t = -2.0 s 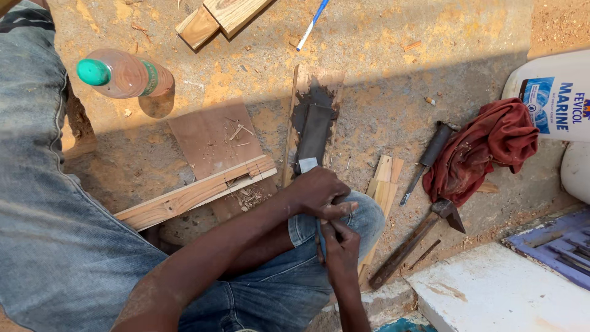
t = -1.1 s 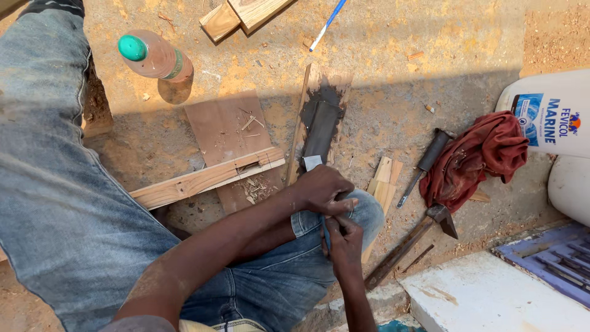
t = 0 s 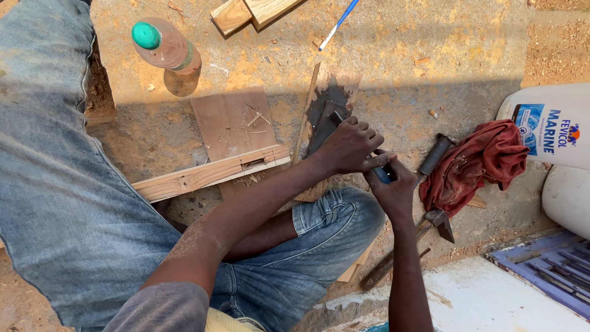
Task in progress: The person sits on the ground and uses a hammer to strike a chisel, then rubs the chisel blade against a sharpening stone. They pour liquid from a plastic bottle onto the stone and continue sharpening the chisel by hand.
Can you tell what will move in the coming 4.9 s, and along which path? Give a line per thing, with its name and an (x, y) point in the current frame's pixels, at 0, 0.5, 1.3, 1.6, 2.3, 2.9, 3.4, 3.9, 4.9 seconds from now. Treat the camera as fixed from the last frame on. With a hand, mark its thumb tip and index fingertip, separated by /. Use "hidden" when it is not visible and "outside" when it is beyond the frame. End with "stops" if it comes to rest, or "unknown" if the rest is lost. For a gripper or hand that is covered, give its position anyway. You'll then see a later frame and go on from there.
wide chisel with blue handle: (338, 120) (314, 167) (322, 147) (334, 119) (313, 171) (333, 120) (333, 117) (328, 130) (316, 170)
left hand: (390, 159)/(368, 147) (355, 202)/(331, 200) (358, 191)/(338, 184) (368, 163)/(349, 158) (348, 210)/(329, 206) (367, 167)/(352, 161) (365, 158)/(352, 154) (361, 167)/(347, 165) (358, 203)/(342, 200)
right hand: (366, 168)/(376, 151) (323, 214)/(315, 213) (327, 201)/(319, 207) (343, 172)/(335, 174) (322, 216)/(314, 219) (342, 174)/(334, 180) (344, 170)/(336, 175) (338, 182)/(330, 186) (329, 212)/(321, 212)

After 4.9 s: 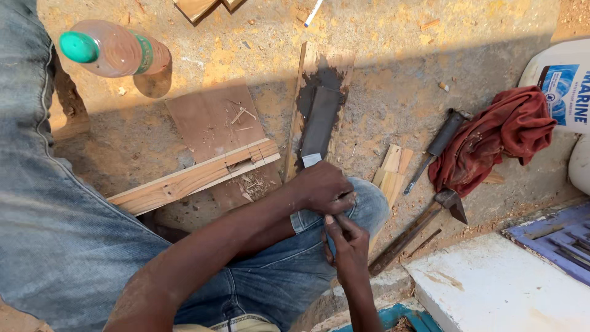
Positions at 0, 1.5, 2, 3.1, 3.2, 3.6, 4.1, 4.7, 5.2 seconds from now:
wide chisel with blue handle: (313, 160) (328, 110) (326, 115) (315, 150) (330, 110) (321, 137) (324, 118) (380, 189) (322, 217)
left hand: (360, 192)/(344, 189) (384, 141)/(358, 147) (375, 153)/(350, 157) (361, 180)/(340, 183) (376, 150)/(355, 154) (369, 169)/(344, 173) (373, 149)/(351, 154) (356, 207)/(370, 158) (324, 214)/(322, 205)
right hand: (328, 206)/(321, 205) (359, 169)/(357, 153) (345, 174)/(342, 164) (334, 205)/(336, 193) (350, 176)/(348, 168) (340, 195)/(341, 183) (349, 181)/(350, 169) (355, 238)/(379, 214) (325, 257)/(346, 232)

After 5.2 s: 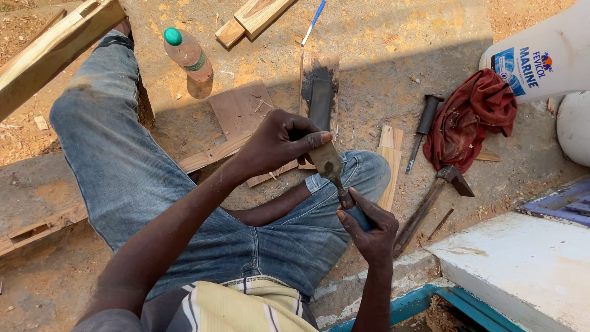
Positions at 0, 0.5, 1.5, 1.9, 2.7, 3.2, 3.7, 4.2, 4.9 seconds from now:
wide chisel with blue handle: (328, 164) (330, 170) (353, 121) (350, 115) (342, 120) (339, 118) (340, 119) (340, 118) (327, 124)
plastic bottle with green cap: (187, 53) (187, 53) (187, 53) (187, 53) (260, 88) (261, 86) (262, 76) (261, 87) (182, 37)
left hand: (325, 139)/(325, 143) (325, 154)/(325, 149) (304, 110)/(298, 95) (192, 96)/(131, 53) (279, 97)/(278, 95) (282, 98)/(278, 95) (283, 101)/(279, 100) (279, 105)/(276, 106) (200, 55)/(162, 19)
right hand: (339, 214)/(354, 189) (342, 207)/(353, 190) (357, 159)/(362, 155) (354, 152)/(360, 146) (349, 156)/(357, 150) (347, 156)/(355, 148) (347, 155)/(355, 149) (348, 155)/(355, 148) (342, 158)/(343, 146)

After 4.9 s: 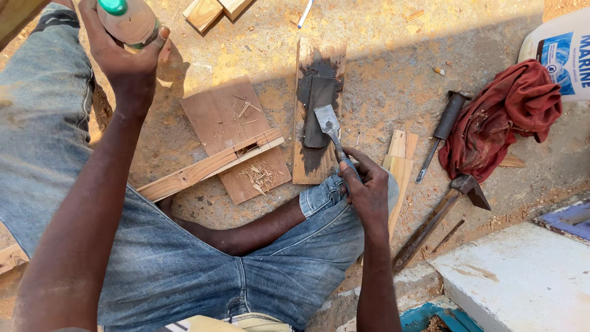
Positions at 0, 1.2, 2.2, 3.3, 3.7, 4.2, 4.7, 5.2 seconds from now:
wide chisel with blue handle: (329, 124) (344, 123) (317, 149) (333, 114) (332, 100) (328, 101) (330, 101) (326, 112)
left hand: (166, 40)/outside (336, 179)/(332, 144) (362, 180)/(345, 189) (384, 145)/(380, 106) (393, 114)/(371, 127) (377, 133)/(356, 140) (380, 129)/(360, 134) (375, 138)/(356, 147)
right hand: (344, 167)/(346, 150) (379, 157)/(381, 138) (329, 205)/(321, 210) (385, 120)/(388, 107) (371, 151)/(368, 139) (349, 161)/(344, 153) (350, 163)/(346, 156) (343, 167)/(339, 167)

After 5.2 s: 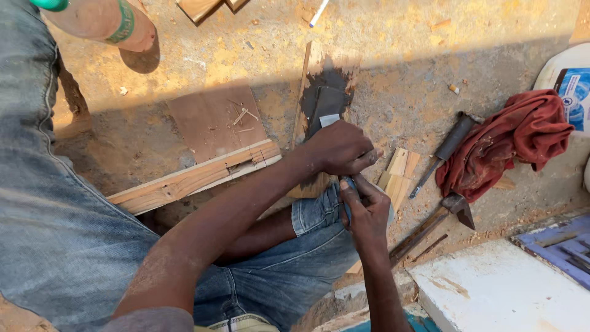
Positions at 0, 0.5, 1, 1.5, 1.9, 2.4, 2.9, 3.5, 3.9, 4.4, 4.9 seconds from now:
wide chisel with blue handle: (330, 121) (322, 137) (319, 151) (313, 164) (318, 148) (313, 168) (315, 163) (332, 103) (326, 121) (332, 106) (336, 100)
left hand: (378, 155)/(356, 159) (375, 167)/(354, 173) (369, 180)/(350, 185) (366, 184)/(344, 191) (370, 176)/(348, 180) (363, 190)/(341, 195) (364, 192)/(339, 196) (383, 132)/(358, 139) (372, 153)/(356, 159) (382, 140)/(363, 144) (393, 127)/(367, 135)
right hand: (341, 184)/(336, 182) (341, 202)/(338, 189) (336, 211)/(336, 197) (334, 216)/(337, 198) (336, 206)/(339, 185) (331, 225)/(334, 209) (332, 220)/(335, 202) (352, 170)/(351, 154) (345, 189)/(346, 174) (353, 175)/(353, 158) (355, 163)/(355, 146)

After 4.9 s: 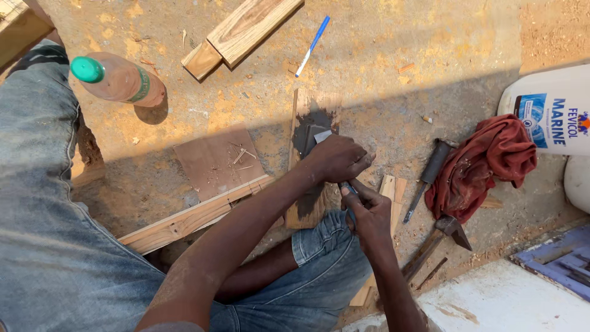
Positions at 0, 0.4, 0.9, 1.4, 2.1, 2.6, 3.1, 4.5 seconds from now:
wide chisel with blue handle: (324, 136) (320, 142) (320, 143) (316, 164) (320, 148) (323, 139) (324, 149) (311, 178)
left hand: (377, 156)/(355, 165) (366, 171)/(349, 176) (370, 169)/(349, 174) (367, 187)/(349, 194) (370, 181)/(351, 189) (374, 161)/(356, 169) (376, 182)/(373, 148) (362, 207)/(338, 212)
right hand: (346, 191)/(345, 176) (344, 205)/(344, 190) (341, 199)/(339, 183) (339, 218)/(340, 201) (346, 216)/(347, 202) (353, 200)/(351, 185) (368, 167)/(376, 156) (336, 232)/(331, 217)

